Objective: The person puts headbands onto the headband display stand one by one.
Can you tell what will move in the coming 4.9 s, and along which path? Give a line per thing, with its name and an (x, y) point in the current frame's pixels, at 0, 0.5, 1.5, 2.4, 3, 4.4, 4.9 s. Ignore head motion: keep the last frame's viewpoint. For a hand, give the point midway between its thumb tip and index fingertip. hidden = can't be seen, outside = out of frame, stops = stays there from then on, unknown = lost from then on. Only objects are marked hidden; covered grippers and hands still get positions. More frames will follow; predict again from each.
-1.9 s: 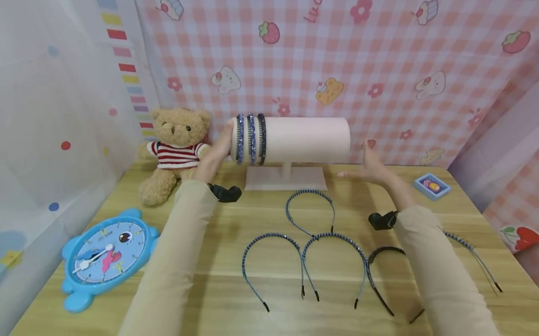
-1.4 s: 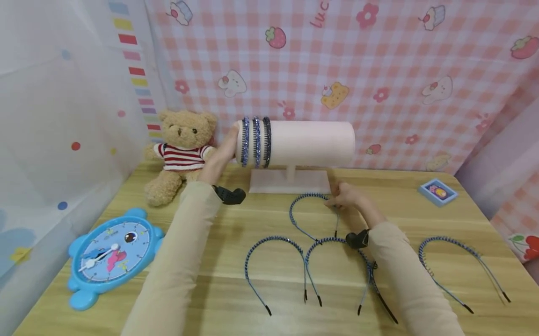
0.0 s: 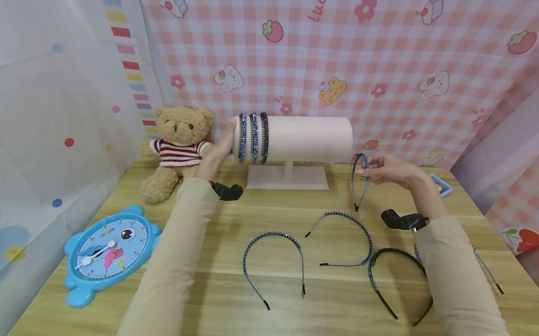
light blue toothed headband: (364, 158) (359, 135) (346, 131) (293, 133) (290, 132) (280, 136) (280, 136)
right hand: (357, 171) (345, 155) (336, 134) (290, 136) (284, 133) unknown

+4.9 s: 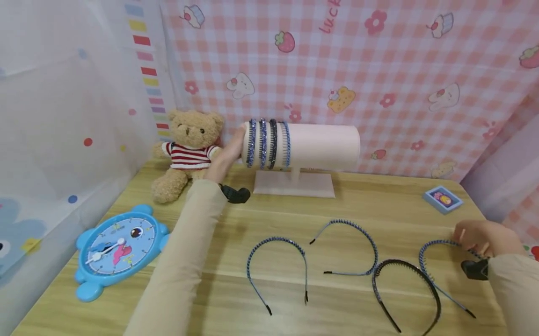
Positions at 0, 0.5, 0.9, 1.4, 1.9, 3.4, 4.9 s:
blue beaded headband: hidden (435, 197) (393, 165) (369, 142) (358, 138) (313, 141) (302, 142)

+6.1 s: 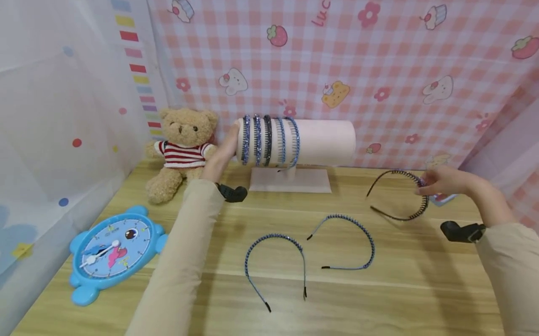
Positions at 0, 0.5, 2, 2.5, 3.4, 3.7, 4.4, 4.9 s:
dark beaded headband: (419, 182) (382, 143) (345, 138) (330, 137) (310, 137) stops
blue beaded headband: (359, 224) (359, 224) (359, 224) (359, 224) (359, 224) (359, 224) (359, 224) (368, 218)
right hand: (409, 189) (370, 153) (336, 139) (321, 137) (302, 137) (305, 134) (352, 199) (363, 218)

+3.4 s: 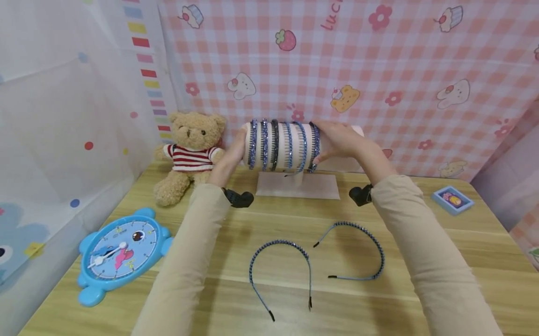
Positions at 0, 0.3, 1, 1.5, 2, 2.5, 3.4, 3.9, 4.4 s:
blue beaded headband: (367, 231) (367, 231) (367, 231) (378, 226) (388, 194) (380, 166) (356, 146) (347, 145) (332, 143)
right hand: (309, 141) (313, 138) (361, 205) (373, 226) (376, 197) (370, 158) (349, 139) (339, 149) (327, 146)

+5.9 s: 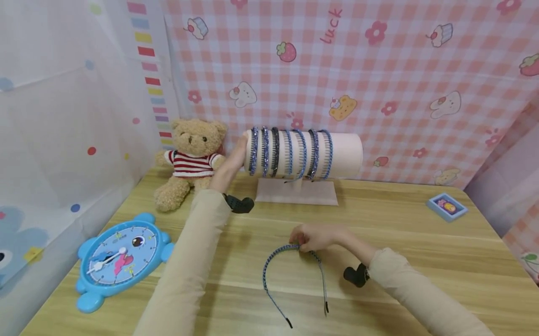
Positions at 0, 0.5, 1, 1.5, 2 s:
blue sparkly beaded headband: (294, 245) (335, 209) (377, 188) (368, 158) hidden
right hand: (295, 242) (347, 221) (371, 197) (358, 167) unknown

